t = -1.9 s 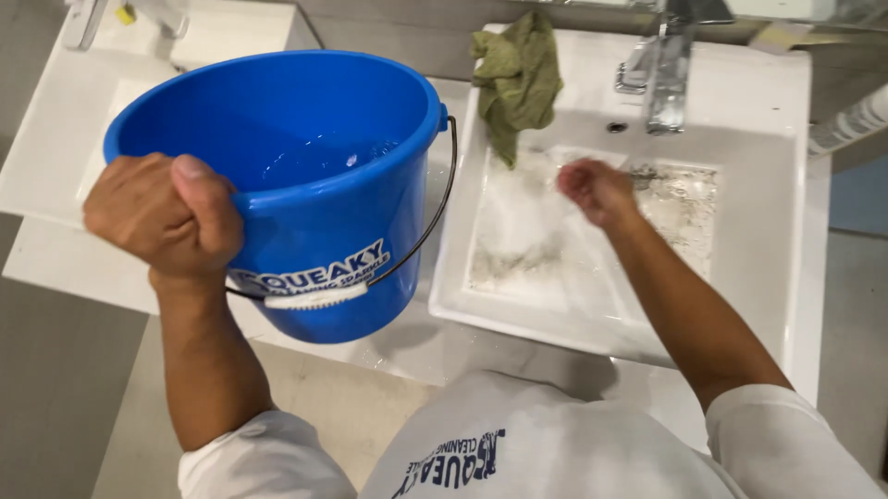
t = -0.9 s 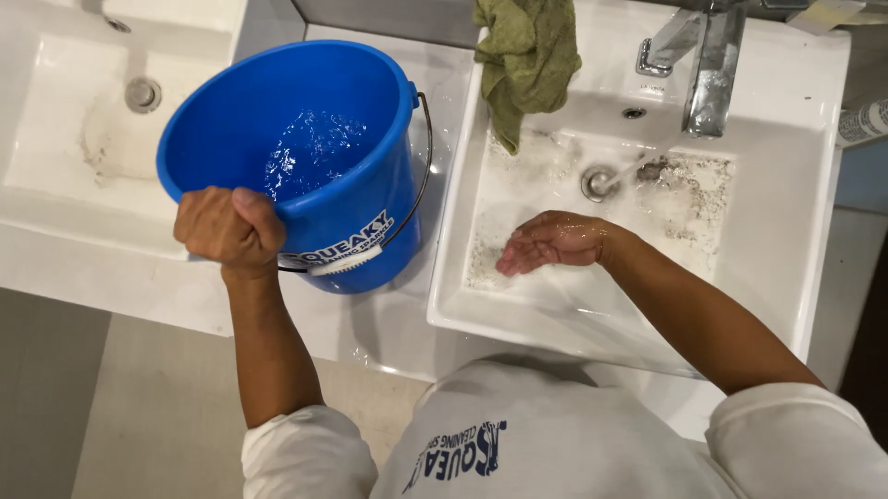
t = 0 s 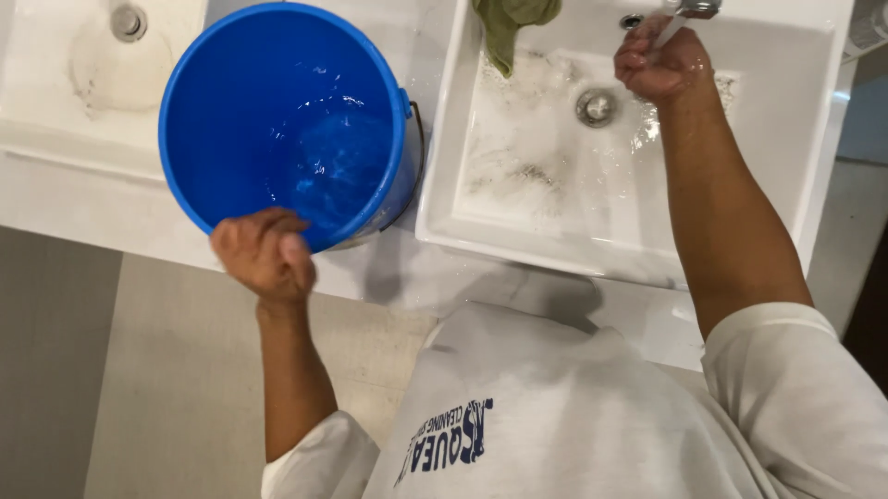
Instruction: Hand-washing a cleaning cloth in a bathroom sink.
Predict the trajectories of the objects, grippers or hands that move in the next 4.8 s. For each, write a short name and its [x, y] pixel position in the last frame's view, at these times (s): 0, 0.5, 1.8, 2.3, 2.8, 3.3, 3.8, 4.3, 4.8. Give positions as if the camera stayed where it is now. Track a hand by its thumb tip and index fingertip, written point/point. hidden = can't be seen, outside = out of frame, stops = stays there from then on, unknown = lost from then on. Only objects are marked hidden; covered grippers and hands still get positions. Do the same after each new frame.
left hand: [287, 230]/[303, 227] [556, 241]/[569, 232] [607, 211]/[601, 213] [662, 278]/[689, 289] [620, 119]/[653, 99] [715, 196]/[740, 158] [627, 139]/[638, 117] [492, 134]/[484, 118] [455, 190]/[463, 158]
right hand: [656, 17]/[663, 23] [572, 173]/[559, 189] [621, 32]/[617, 53] [713, 140]/[698, 159] [687, 114]/[662, 123] [669, 68]/[660, 70] [799, 17]/[832, 3] [607, 61]/[608, 77] [481, 209]/[469, 208]

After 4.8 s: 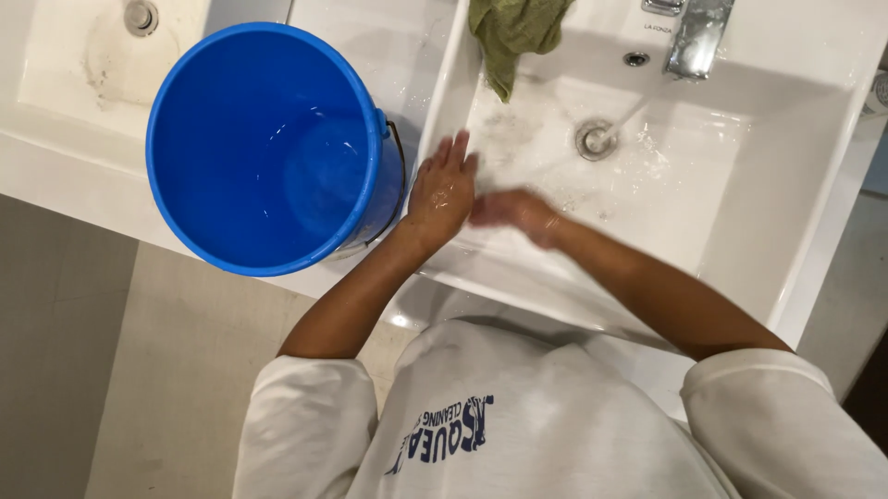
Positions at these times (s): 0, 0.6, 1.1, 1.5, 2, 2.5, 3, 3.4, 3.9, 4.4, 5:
green cleaning cloth: [515, 28] [547, 3] [554, 64] [559, 114] [566, 180] [566, 180] [566, 180] [572, 181] [558, 171] [533, 121] [528, 155]
left hand: [460, 183]/[471, 152] [560, 25]/outside unknown
right hand: [484, 204]/[473, 202] [474, 236]/[461, 199] [465, 163]/[471, 117] [487, 80]/[495, 42] [643, 73]/[648, 83] [694, 30]/[654, 27] [716, 55]/[711, 71] [662, 51]/[628, 67] [704, 48]/[693, 68] [563, 237]/[550, 198] [486, 194]/[481, 145]

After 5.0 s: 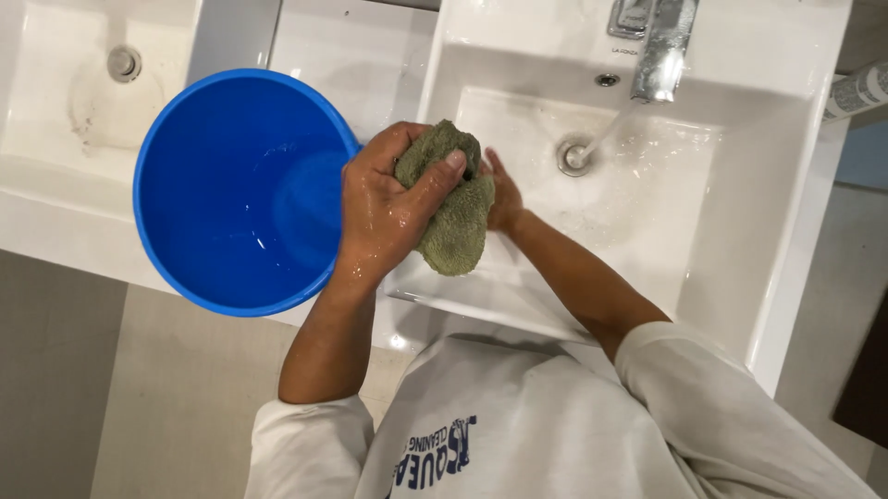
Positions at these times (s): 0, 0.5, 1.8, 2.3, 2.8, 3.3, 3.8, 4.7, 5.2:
green cleaning cloth: [448, 194] [477, 213] [472, 185] [467, 197] [493, 173] [578, 140] [566, 131] [567, 116] [552, 112]
left hand: [457, 154]/[449, 147] [506, 176]/[492, 149] [608, 117]/[633, 91] [502, 180]/[505, 167] [506, 148]/[519, 133] [656, 59]/[645, 39] [556, 53]/[574, 88] [608, 22]/[611, 45] [568, 81]/[576, 90]
right hand: [447, 211]/[439, 164] [614, 71]/[593, 75] [670, 125]/[711, 102] [565, 73]/[556, 88] [562, 66]/[555, 85] [661, 53]/[647, 43] [580, 73]/[592, 80] [604, 78]/[603, 57] [572, 81]/[572, 101]

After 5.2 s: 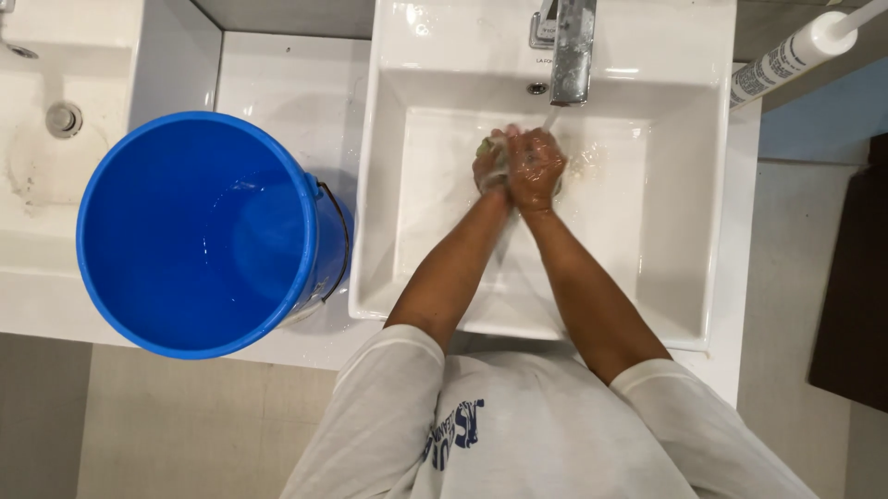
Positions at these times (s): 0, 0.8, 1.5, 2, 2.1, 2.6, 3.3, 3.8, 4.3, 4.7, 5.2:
green cleaning cloth: [497, 158] [504, 151] [507, 183] [520, 163] [512, 145] [548, 142] [522, 145] [569, 147] [501, 149] [523, 173] [511, 155]
left hand: [505, 131]/[515, 136] [487, 88]/[508, 93] [509, 149]/[513, 158] [534, 127]/[528, 143] [498, 106]/[512, 114] [499, 99]/[534, 103] [489, 93]/[515, 116] [547, 90]/[523, 85] [458, 104]/[474, 126] [507, 135]/[521, 147] [450, 110]/[480, 121]
right hand: [505, 133]/[509, 150] [531, 129]/[545, 109] [508, 156]/[509, 185] [495, 190]/[510, 138] [514, 174]/[534, 145] [574, 157]/[577, 128] [542, 107]/[560, 89] [615, 100]/[603, 109] [535, 113]/[537, 108] [532, 124]/[527, 138] [555, 118]/[578, 112]

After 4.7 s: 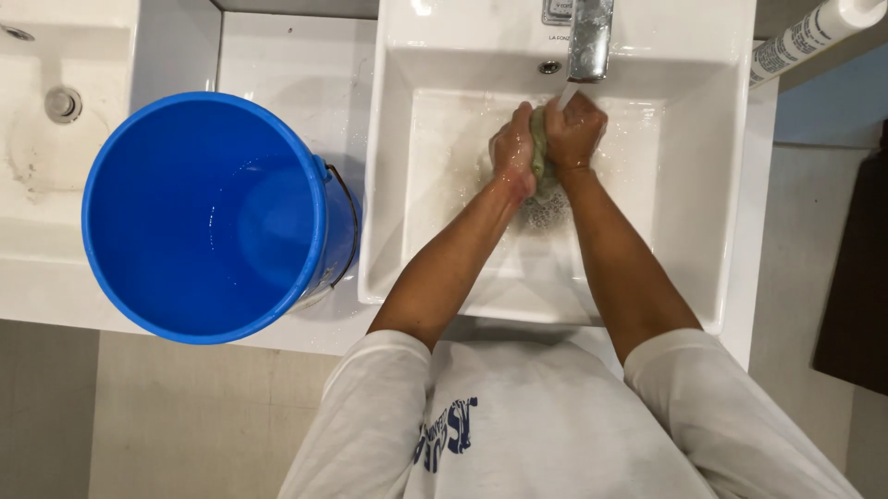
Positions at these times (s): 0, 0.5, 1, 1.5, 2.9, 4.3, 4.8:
green cleaning cloth: [538, 146] [527, 125] [478, 127] [509, 123] [532, 165] [512, 129] [493, 124]
left hand: [523, 104]/[538, 117] [465, 76]/[495, 89] [489, 109]/[517, 113] [526, 101]/[532, 115] [534, 108]/[540, 119] [523, 103]/[518, 99] [491, 113]/[515, 127]
right hand: [552, 92]/[545, 107] [576, 86]/[600, 80] [504, 121]/[508, 120] [529, 128]/[531, 127] [564, 97]/[601, 79] [546, 83]/[568, 60] [488, 129]/[498, 128]

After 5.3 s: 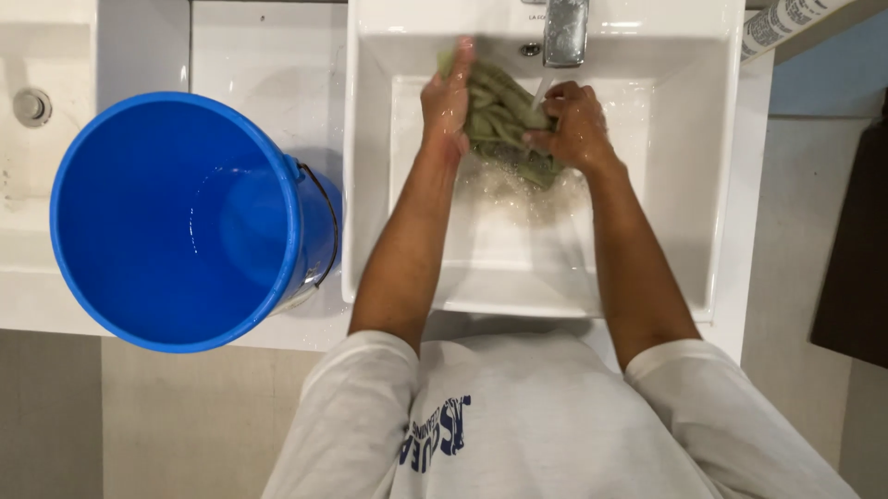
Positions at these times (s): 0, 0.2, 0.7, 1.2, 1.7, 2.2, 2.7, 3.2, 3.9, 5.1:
green cleaning cloth: [505, 122] [488, 123] [511, 158] [510, 123] [526, 155] [520, 135] [501, 128] [508, 139] [534, 72] [521, 94]
left hand: [473, 49]/[485, 68] [467, 91]/[495, 100] [514, 85]/[527, 118] [457, 51]/[485, 65] [517, 95]/[529, 120] [525, 100]/[516, 110] [464, 84]/[476, 86] [509, 94]/[506, 106] [530, 10]/[541, 3] [547, 38]/[551, 46]
right hand: [525, 141]/[542, 109] [469, 130]/[483, 120] [519, 104]/[529, 122] [525, 97]/[541, 54] [541, 90]/[537, 97] [533, 66]/[518, 70] [507, 92]/[506, 79] [506, 89]/[518, 101] [537, 139]/[536, 123] [535, 119]/[552, 77]

